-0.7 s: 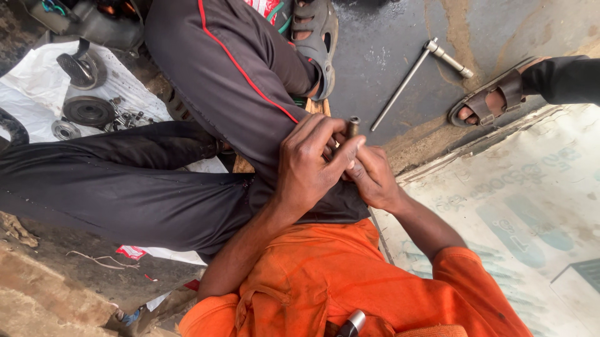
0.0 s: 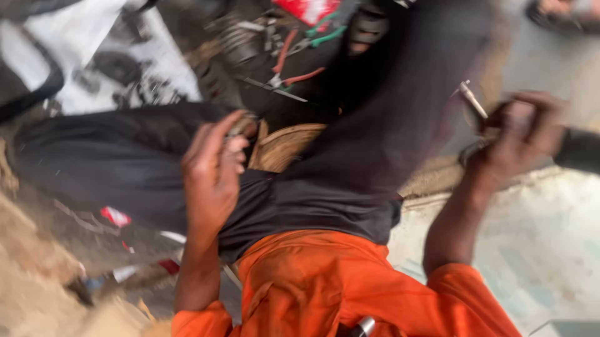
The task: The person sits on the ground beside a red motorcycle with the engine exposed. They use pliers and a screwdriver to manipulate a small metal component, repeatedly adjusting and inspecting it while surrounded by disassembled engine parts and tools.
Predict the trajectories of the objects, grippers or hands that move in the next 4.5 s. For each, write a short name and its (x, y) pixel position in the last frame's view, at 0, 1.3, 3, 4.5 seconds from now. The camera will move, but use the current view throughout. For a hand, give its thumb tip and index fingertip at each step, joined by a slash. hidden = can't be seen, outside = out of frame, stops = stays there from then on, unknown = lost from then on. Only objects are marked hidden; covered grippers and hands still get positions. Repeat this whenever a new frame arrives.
small metal tube: (238, 127) (170, 138) (178, 87) (169, 85)
green-handled long-nose pliers: (309, 40) hidden (289, 116) (338, 116)
left hand: (233, 139)/(238, 115) (186, 131)/(173, 134) (183, 88)/(177, 79) (167, 82)/(167, 73)
right hand: (514, 106)/(512, 105) (293, 58)/(275, 38) (308, 120)/(305, 102) (318, 119)/(321, 105)

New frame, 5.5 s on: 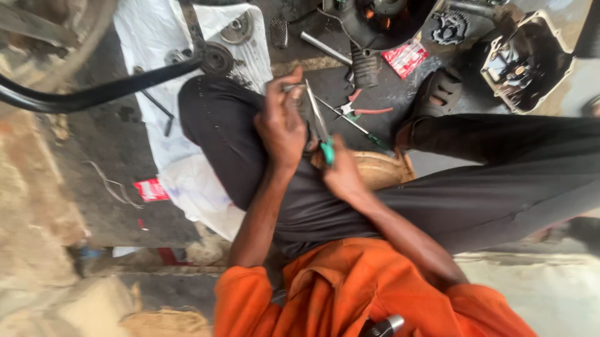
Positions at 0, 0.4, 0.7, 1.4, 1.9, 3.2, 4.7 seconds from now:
small metal tube: (292, 87) (294, 88) (295, 89) (298, 91) (290, 91) (285, 96) (285, 103)
green-handled long-nose pliers: (323, 139) (426, 156) (423, 142) (384, 135) (378, 143) (386, 121) (399, 118)
left hand: (293, 95)/(295, 83) (290, 96)/(291, 90) (289, 94)/(289, 85) (277, 79)/(289, 79) (272, 81)/(287, 80) (278, 96)/(282, 84) (281, 110)/(282, 99)
right hand: (352, 164)/(358, 134) (390, 150)/(392, 138) (382, 150)/(395, 137) (379, 163)/(385, 142) (389, 170)/(398, 139) (401, 153)/(406, 133) (427, 162)/(421, 134)

